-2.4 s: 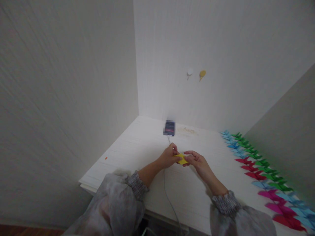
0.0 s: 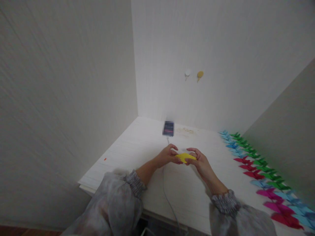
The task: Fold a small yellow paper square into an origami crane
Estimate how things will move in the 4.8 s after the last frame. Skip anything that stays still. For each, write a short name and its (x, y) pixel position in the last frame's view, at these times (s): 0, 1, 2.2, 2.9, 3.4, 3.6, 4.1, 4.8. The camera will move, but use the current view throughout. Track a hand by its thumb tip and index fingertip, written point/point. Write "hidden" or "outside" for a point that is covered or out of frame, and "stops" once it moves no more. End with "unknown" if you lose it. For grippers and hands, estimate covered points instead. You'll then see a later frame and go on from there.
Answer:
yellow origami paper: (185, 157) (180, 158) (179, 154) (179, 154) (182, 155) stops
right hand: (186, 159)/(187, 150) (182, 162)/(179, 161) (180, 158)/(181, 158) (181, 157)/(183, 156) (183, 157)/(187, 150) (183, 157)/(185, 152) (183, 157)/(184, 153) (183, 157)/(182, 150)

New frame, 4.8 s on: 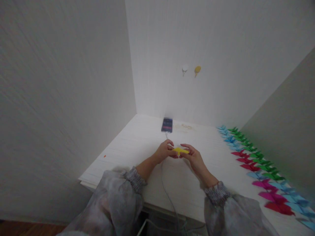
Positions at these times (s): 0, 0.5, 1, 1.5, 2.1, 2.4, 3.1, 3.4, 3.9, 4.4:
left hand: (178, 153)/(173, 146) (179, 154)/(177, 148) (179, 155)/(175, 147) (178, 154)/(175, 147) (177, 149)/(173, 144) (178, 150)/(173, 145) (176, 147)/(172, 144) (177, 149)/(173, 144) (177, 152)/(172, 144) (176, 146)/(172, 143)
right hand: (181, 153)/(181, 146) (180, 152)/(180, 153) (181, 155)/(178, 155) (182, 158)/(177, 156) (181, 152)/(179, 151) (181, 152)/(179, 151) (181, 151)/(180, 151) (181, 151)/(180, 152) (179, 152)/(179, 154) (180, 152)/(180, 154)

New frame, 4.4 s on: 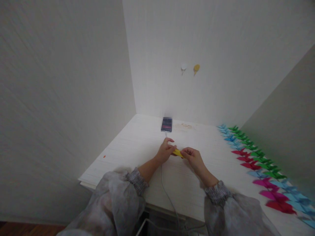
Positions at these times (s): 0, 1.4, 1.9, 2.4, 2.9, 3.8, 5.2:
yellow origami paper: (178, 153) (182, 149) (181, 150) (181, 149) (181, 148) stops
left hand: (177, 146)/(173, 142) (179, 148)/(173, 142) (182, 153)/(178, 145) (180, 150)/(176, 144) (181, 150)/(177, 144) (181, 150)/(179, 144) (180, 148)/(177, 143)
right hand: (181, 151)/(181, 154) (183, 150)/(187, 143) (185, 150)/(189, 142) (183, 151)/(184, 145) (183, 149)/(183, 149) (183, 149)/(182, 149) (182, 150)/(180, 149)

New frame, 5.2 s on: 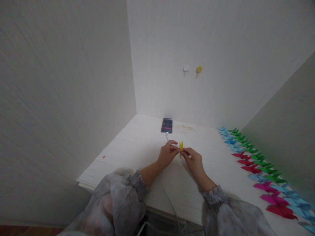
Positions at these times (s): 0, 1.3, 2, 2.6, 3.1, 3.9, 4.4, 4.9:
left hand: (180, 150)/(177, 145) (179, 149)/(179, 147) (180, 149)/(180, 148) (180, 151)/(180, 149) stops

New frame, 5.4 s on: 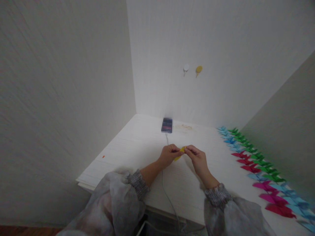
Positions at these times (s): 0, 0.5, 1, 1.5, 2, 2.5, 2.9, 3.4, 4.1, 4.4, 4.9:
yellow origami paper: (181, 152) (181, 155) (182, 157) (181, 159) (181, 158) (180, 158) (179, 152) (180, 152) (181, 154) (182, 154) (182, 151)
left hand: (184, 152)/(181, 154) (184, 155)/(181, 156) (183, 159)/(182, 159) (184, 159)/(183, 160) (183, 159)/(180, 158) (184, 158)/(181, 158) (180, 152)/(179, 154) stops
right hand: (185, 150)/(184, 149) (184, 154)/(184, 144) (185, 157)/(184, 157) (186, 156)/(187, 157) (191, 149)/(192, 146) (185, 153)/(185, 155) (187, 147)/(185, 148) (181, 153)/(181, 154) (184, 156)/(182, 151) (185, 154)/(184, 152) (184, 151)/(182, 151)

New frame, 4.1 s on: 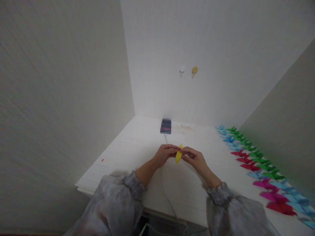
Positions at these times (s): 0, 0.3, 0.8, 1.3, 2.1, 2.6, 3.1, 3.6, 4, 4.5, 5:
yellow origami paper: (179, 154) (181, 154) (180, 152) (180, 151) (179, 152) (178, 153) (179, 155) (180, 159) (181, 159) (177, 148) (178, 147)
left hand: (178, 151)/(180, 150) (179, 154)/(181, 150) (179, 151)/(178, 149) (180, 150)/(178, 149) (179, 150)/(179, 152) (180, 151)/(177, 152) (181, 154)/(179, 153) (183, 158)/(182, 159) (184, 158)/(182, 160) (177, 149)/(177, 150) (178, 148)/(177, 150)
right hand: (182, 157)/(180, 152) (183, 154)/(182, 153) (182, 152)/(180, 152) (182, 151)/(182, 151) (181, 152)/(185, 149) (181, 149)/(179, 148) (181, 150)/(179, 150) (181, 151)/(181, 155) (183, 149)/(181, 154) (178, 151)/(177, 151) (182, 151)/(179, 151)

